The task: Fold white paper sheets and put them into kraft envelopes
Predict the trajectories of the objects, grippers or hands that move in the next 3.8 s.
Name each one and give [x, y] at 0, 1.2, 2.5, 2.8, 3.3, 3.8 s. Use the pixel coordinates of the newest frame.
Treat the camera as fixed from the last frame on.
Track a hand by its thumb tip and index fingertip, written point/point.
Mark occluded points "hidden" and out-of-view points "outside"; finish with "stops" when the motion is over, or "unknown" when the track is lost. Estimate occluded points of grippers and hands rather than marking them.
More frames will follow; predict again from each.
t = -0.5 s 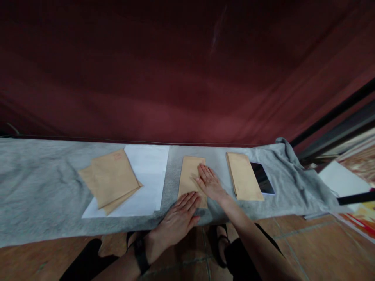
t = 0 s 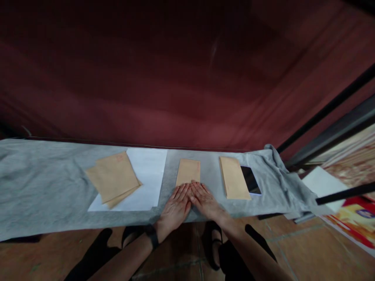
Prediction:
kraft envelope: [188, 180] [188, 180] [188, 181] [206, 182] [236, 176] [234, 177]
left hand: [189, 203]/[192, 189] [185, 217]/[192, 201] [181, 197]/[182, 195] [202, 201]/[198, 197] [187, 204]/[186, 201] [146, 211]/[143, 201]
right hand: [191, 199]/[190, 186] [189, 219]/[193, 202] [204, 197]/[201, 198] [222, 202]/[216, 203] [249, 189]/[251, 194] [245, 196]/[250, 195]

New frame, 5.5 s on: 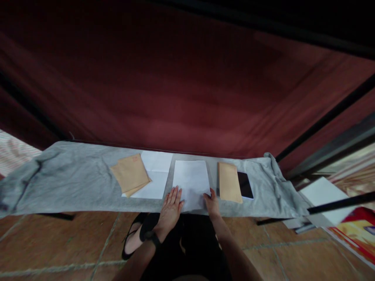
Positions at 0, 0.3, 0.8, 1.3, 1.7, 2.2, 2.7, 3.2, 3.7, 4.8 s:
left hand: [182, 203]/[182, 191] [182, 199]/[183, 188] [187, 193]/[191, 183] [182, 190]/[178, 180] [180, 191]/[177, 181] [186, 187]/[189, 178] [188, 171]/[190, 164] [185, 167]/[182, 160] [180, 172]/[176, 167] [173, 207]/[179, 200]

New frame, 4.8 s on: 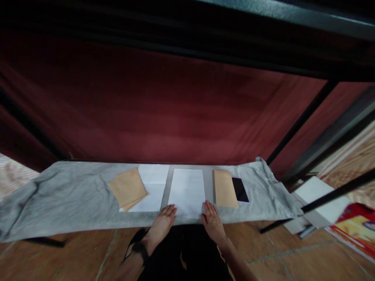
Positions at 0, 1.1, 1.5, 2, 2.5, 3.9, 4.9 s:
white paper sheet: [187, 191] [190, 196] [188, 200] stops
left hand: [171, 218]/[177, 211] [172, 206]/[172, 193] [170, 207]/[171, 195] [185, 206]/[187, 196] [180, 204]/[176, 194] [191, 199]/[191, 189] [178, 201]/[174, 192]
right hand: [204, 216]/[204, 204] [209, 204]/[208, 197] [208, 206]/[206, 196] [188, 204]/[188, 195] [198, 204]/[203, 195] [195, 198]/[194, 189] [201, 198]/[206, 190]

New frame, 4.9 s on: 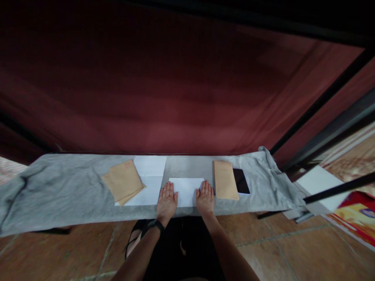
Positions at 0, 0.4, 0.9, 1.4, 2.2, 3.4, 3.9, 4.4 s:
left hand: [176, 194]/[172, 184] [175, 194]/[171, 185] [186, 210]/[187, 197] [180, 212]/[177, 198] [189, 199]/[188, 188] [182, 191]/[180, 181] [181, 179]/[181, 170] unknown
right hand: [199, 191]/[204, 182] [187, 204]/[188, 192] [191, 208]/[193, 196] [199, 209]/[202, 197] [201, 208]/[204, 197] [194, 189]/[197, 180] [213, 183]/[213, 176] [197, 194]/[198, 185]

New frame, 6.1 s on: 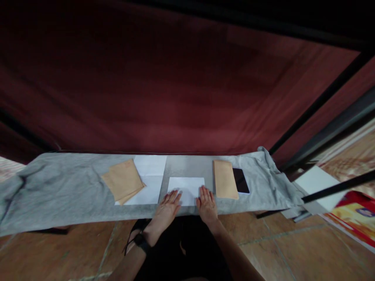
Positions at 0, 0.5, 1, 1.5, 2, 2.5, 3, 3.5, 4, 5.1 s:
left hand: [180, 205]/[183, 195] [168, 207]/[179, 199] [179, 204]/[182, 193] [184, 196]/[186, 186] [191, 188]/[190, 181] [212, 208]/[214, 197] [182, 194]/[182, 184] [182, 194]/[180, 184] [182, 194]/[179, 184] [190, 207]/[192, 196]
right hand: [198, 199]/[200, 188] [199, 200]/[200, 189] [197, 198]/[197, 188] [189, 191]/[189, 183] [197, 190]/[198, 181] [197, 190]/[198, 181] [196, 189]/[198, 180] [188, 185]/[190, 177] [199, 193]/[203, 183] [207, 197]/[205, 195]

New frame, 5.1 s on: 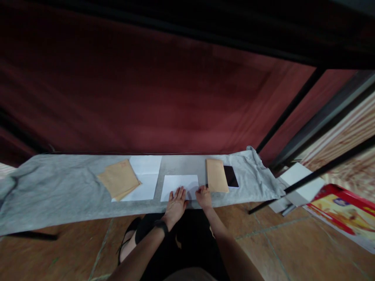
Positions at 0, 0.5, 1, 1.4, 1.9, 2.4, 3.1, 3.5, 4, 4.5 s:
white paper sheet: [180, 187] [180, 187] [179, 170] [179, 185] stops
left hand: [184, 202]/[186, 192] [188, 202]/[188, 191] [179, 179]/[181, 182] [174, 191]/[172, 192] [181, 199]/[182, 193] [179, 197]/[181, 189] [178, 189]/[181, 180] [174, 187]/[174, 178] [178, 199]/[179, 189] [170, 204]/[178, 197]
right hand: [200, 193]/[198, 190] [198, 190]/[196, 189] [196, 182]/[196, 180] [193, 189]/[193, 185] [198, 193]/[199, 184] [199, 193]/[197, 184] [180, 185]/[180, 178] [189, 185]/[192, 177] [191, 190]/[194, 181] [187, 198]/[188, 188]

